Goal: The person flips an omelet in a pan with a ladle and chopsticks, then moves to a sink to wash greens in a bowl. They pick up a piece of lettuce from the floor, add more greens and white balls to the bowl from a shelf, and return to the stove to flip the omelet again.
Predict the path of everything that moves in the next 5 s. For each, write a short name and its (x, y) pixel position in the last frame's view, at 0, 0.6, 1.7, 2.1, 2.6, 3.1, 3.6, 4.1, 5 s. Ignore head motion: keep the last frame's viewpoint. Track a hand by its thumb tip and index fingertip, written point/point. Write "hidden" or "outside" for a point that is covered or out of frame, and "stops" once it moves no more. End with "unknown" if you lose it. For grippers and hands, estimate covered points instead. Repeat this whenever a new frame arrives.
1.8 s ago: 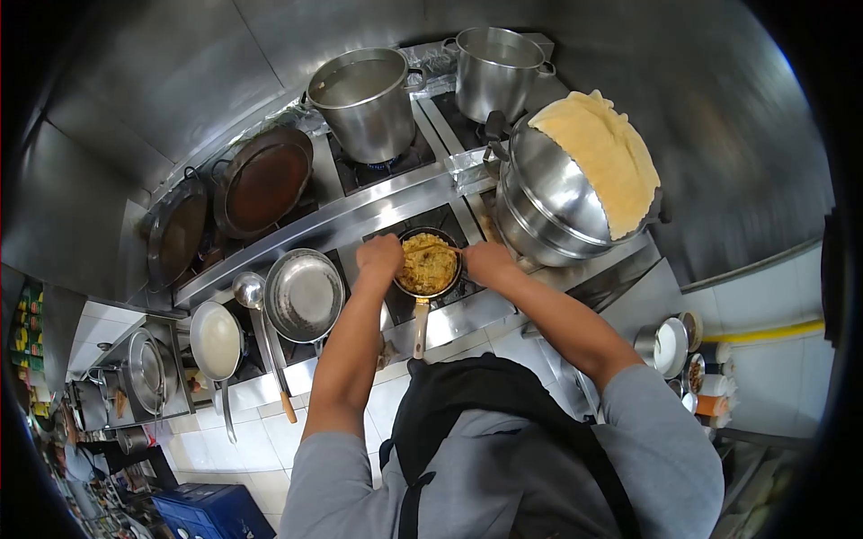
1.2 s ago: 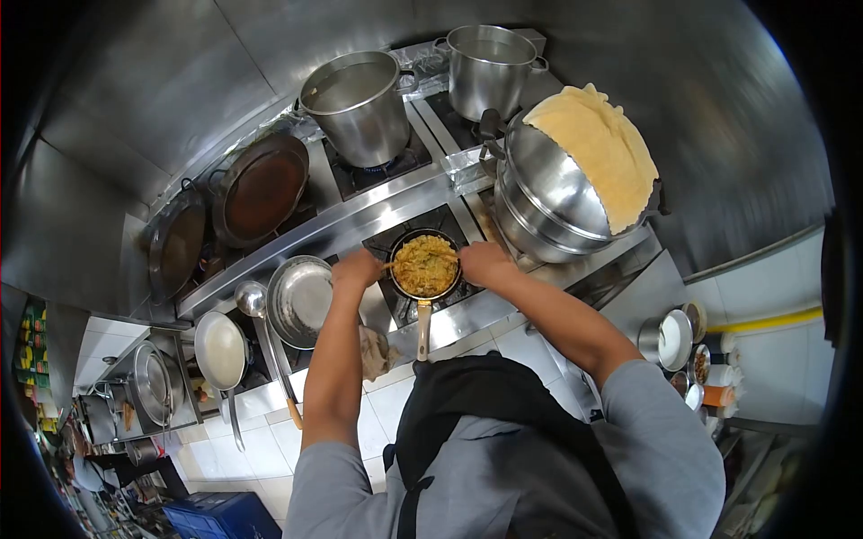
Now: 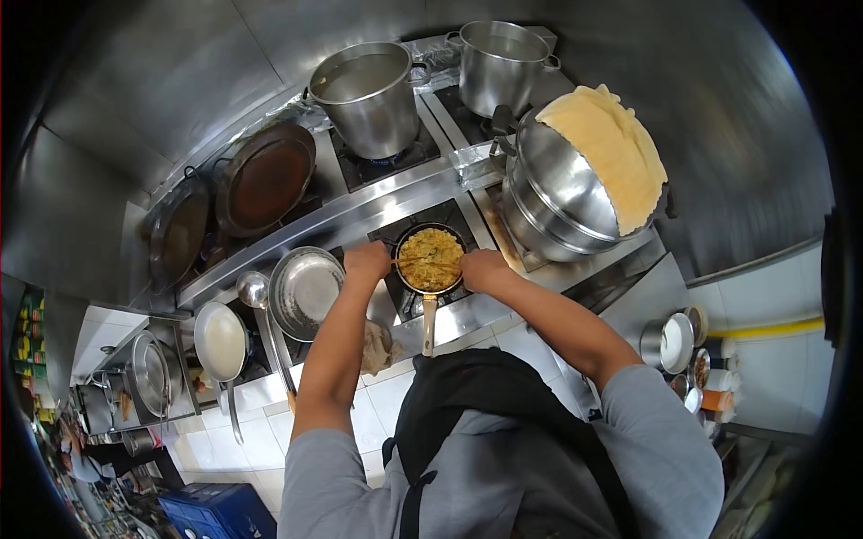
long wooden chopstick: (403, 260) (420, 264) (423, 252) (427, 255) (420, 273) (403, 279) (404, 270) (400, 256) (395, 271)
long wooden chopstick: (450, 267) (468, 271) (468, 251) (467, 249) (465, 272) (463, 280) (465, 267) (466, 250) (442, 272)
left hand: (383, 254)/(380, 255) (405, 255)/(401, 255) (411, 244)/(408, 246) (409, 243)/(408, 244) (405, 264)/(403, 266) (392, 273)/(383, 271) (400, 266)/(392, 265) (389, 250)/(381, 250) (381, 255)/(376, 257)
right hand: (471, 272)/(473, 270) (492, 277)/(492, 272) (487, 253)/(489, 253) (485, 253)/(487, 251) (486, 273)/(487, 272) (485, 283)/(485, 281) (480, 272)/(480, 271) (483, 259)/(484, 260) (457, 277)/(458, 276)

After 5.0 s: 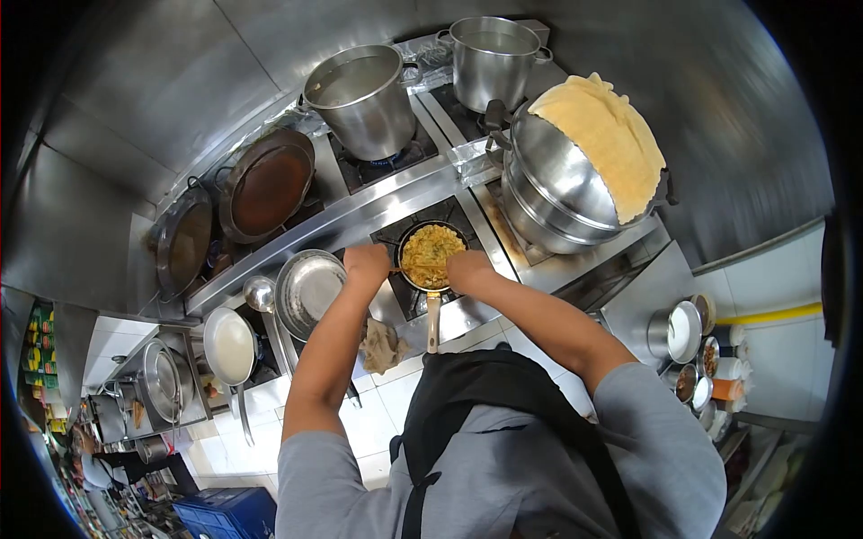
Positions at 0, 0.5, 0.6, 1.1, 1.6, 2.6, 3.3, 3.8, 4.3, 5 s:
long wooden chopstick: (396, 269) (407, 248) (416, 248) (402, 244) (424, 248) (417, 281) (435, 258) (400, 263) (432, 283) (456, 268)
long wooden chopstick: (442, 268) (451, 268) (452, 267) (461, 248) (464, 244) (471, 273) (466, 254) (441, 244) (439, 280) (458, 268)
steel ladle with wooden handle: (282, 346) (282, 346) (282, 346) (282, 346) (282, 346) (282, 346) (282, 346) (282, 346) (294, 346) (249, 264)
left hand: (381, 255)/(377, 257) (390, 242)/(386, 243) (397, 244)/(394, 245) (389, 237)/(384, 237) (405, 245)/(403, 247) (405, 275)/(401, 276) (421, 249)/(420, 251) (431, 301)/(435, 299) (315, 382)/(306, 380) (258, 287)/(259, 279)
right hand: (458, 273)/(459, 272) (465, 263)/(466, 262) (467, 263)/(468, 262) (473, 254)/(474, 252) (480, 250)/(481, 246) (492, 277)/(492, 269) (486, 253)/(488, 252) (428, 281)/(429, 297) (452, 326)/(463, 340) (481, 303)/(479, 321)

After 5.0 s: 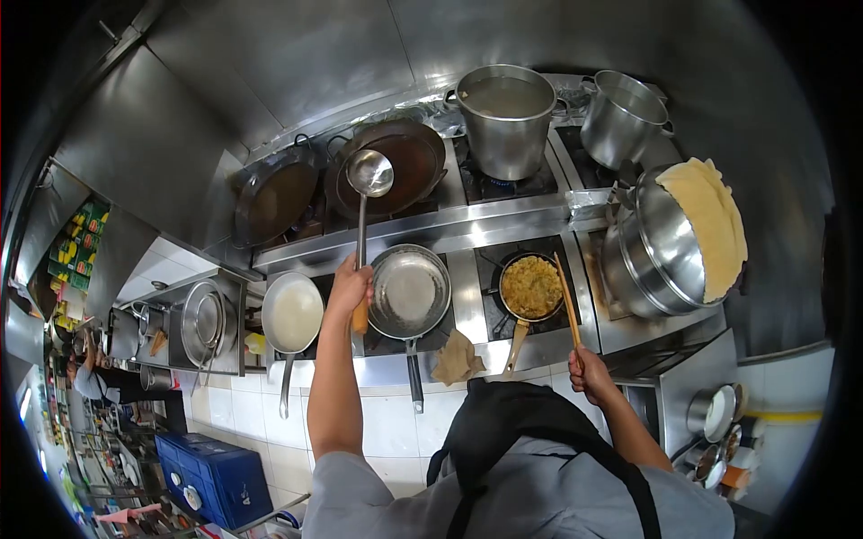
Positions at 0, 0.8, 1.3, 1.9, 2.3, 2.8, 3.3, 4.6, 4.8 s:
long wooden chopstick: (568, 305) (579, 327) (599, 334) (609, 344) (614, 351) (596, 359) (590, 364) (606, 359) (605, 362)
long wooden chopstick: (570, 305) (582, 327) (601, 335) (611, 345) (616, 352) (599, 360) (594, 365) (611, 361) (609, 363)
steel ladle with wooden handle: (361, 240) (358, 240) (466, 327) (505, 334) (514, 337) (437, 290) (375, 234) (491, 352) (489, 355)
left hand: (370, 266)/(372, 258) (363, 270)/(367, 260) (457, 368)/(458, 342) (506, 373)/(501, 347) (498, 390)/(499, 355) (431, 337)/(434, 316) (380, 265)/(379, 251) (479, 398)/(477, 364) (473, 403)/(475, 368)
right hand: (581, 342)/(575, 359) (585, 360)/(577, 378) (601, 367)/(594, 374) unknown

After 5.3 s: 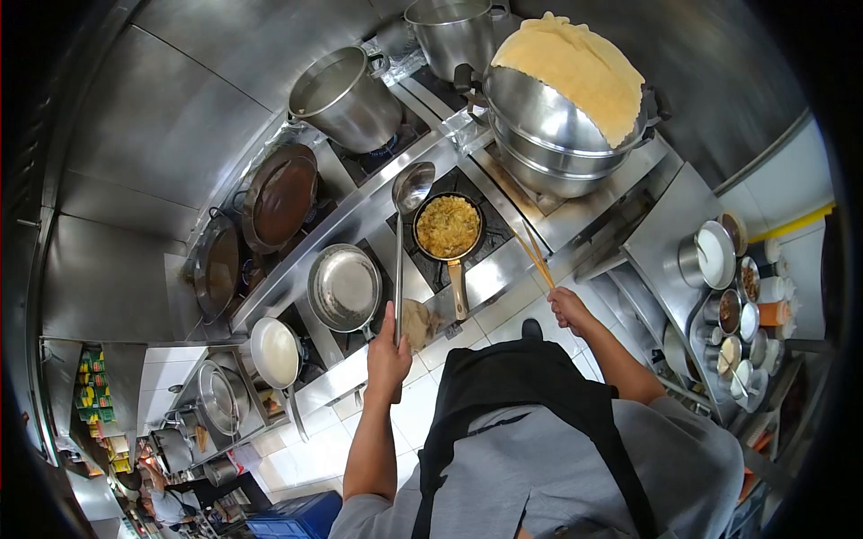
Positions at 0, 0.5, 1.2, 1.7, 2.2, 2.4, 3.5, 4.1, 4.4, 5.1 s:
long wooden chopstick: (537, 260) (541, 261) (526, 245) (358, 342) (358, 332) (354, 333) (371, 329) (292, 418) (149, 408) (127, 392)
long wooden chopstick: (542, 259) (546, 260) (528, 243) (363, 338) (359, 329) (355, 331) (372, 328) (293, 419) (148, 409) (126, 393)
steel ladle with wooden handle: (399, 280) (423, 278) (358, 336) (315, 338) (230, 466) (227, 474) (215, 443) (211, 445) (223, 444) (205, 442)
left hand: (404, 336)/(388, 299) (427, 355)/(411, 322) (363, 378)/(358, 366) (311, 374)/(313, 365) (242, 478)/(237, 472) (231, 478)/(229, 476) (211, 451)/(211, 454) (208, 450)/(211, 455) (229, 457)/(221, 451) (216, 464)/(206, 455)
right hand: (551, 293)/(552, 297) (554, 294)/(556, 296) (533, 281)/(533, 292) (362, 372)/(367, 370) (360, 367)/(363, 357) (360, 373)/(362, 362) (376, 360)/(383, 348) (298, 443)/(302, 439) (153, 464)/(157, 468) (125, 440)/(124, 441)

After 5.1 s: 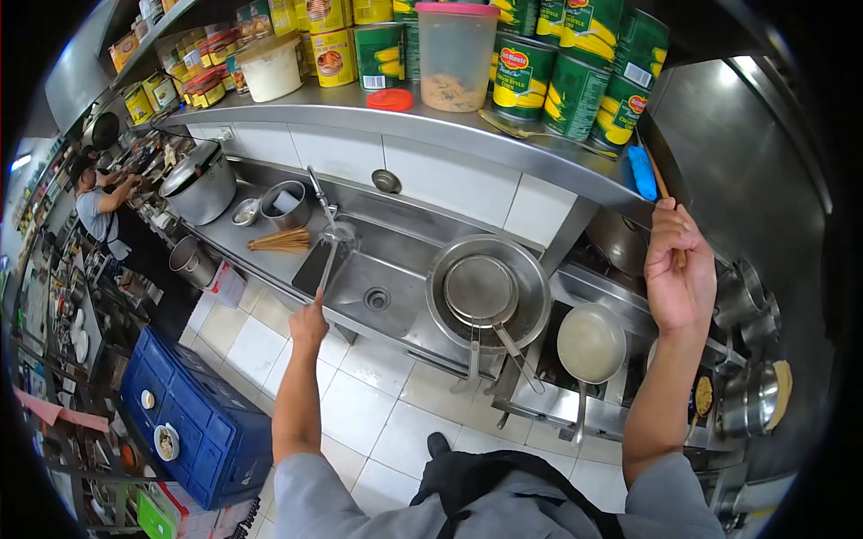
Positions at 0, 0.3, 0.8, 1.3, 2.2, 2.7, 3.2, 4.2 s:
long wooden chopstick: (661, 186) (662, 197) (675, 202) (673, 218) stops
long wooden chopstick: (663, 186) (666, 197) (679, 206) (676, 229) stops
steel ladle with wooden handle: (328, 269) (315, 239) (356, 319) (377, 379) (628, 391) stops
left hand: (317, 316)/(319, 287) (302, 262)/(307, 251) (360, 372)/(352, 345) (411, 451)/(394, 427) (630, 434)/(624, 419) outside outside outside
right hand: (685, 208)/(678, 201) (696, 203)/(651, 185) (682, 257)/(641, 254) (595, 401)/(574, 407) (620, 444)/(615, 446) (595, 457)/(592, 456) outside outside

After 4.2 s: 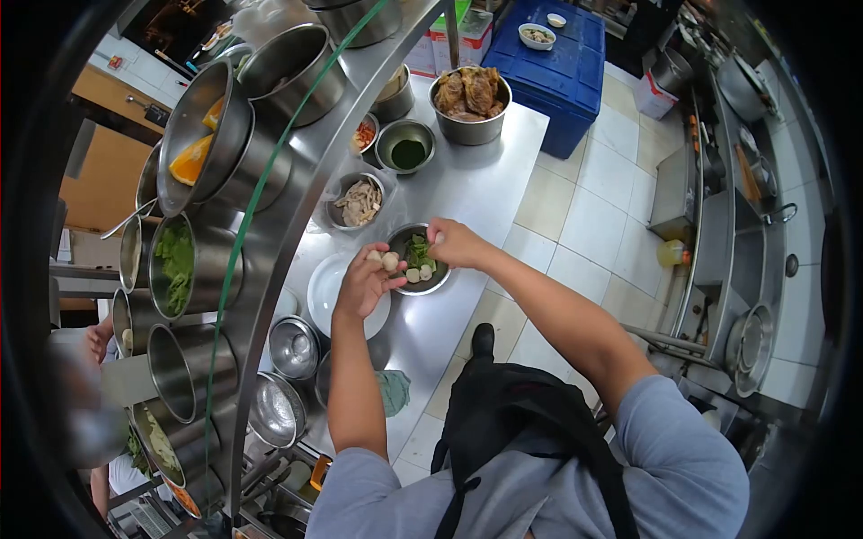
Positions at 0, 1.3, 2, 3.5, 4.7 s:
small steel bowl of greens: (418, 259) (418, 259) hidden (421, 252) (743, 206)
handful of white balls: (386, 260) (545, 303) (696, 434) hidden hidden
handful of white balls: (421, 272) (638, 352) (702, 463) hidden hidden
left hand: (392, 257)/(394, 250) (549, 291)/(547, 281) (688, 442)/(694, 440) (440, 266)/(426, 267) (766, 197)/(770, 199)
right hand: (430, 249)/(429, 246) (610, 332)/(598, 335) (687, 452)/(691, 448) (706, 207)/(699, 204) (747, 218)/(743, 210)

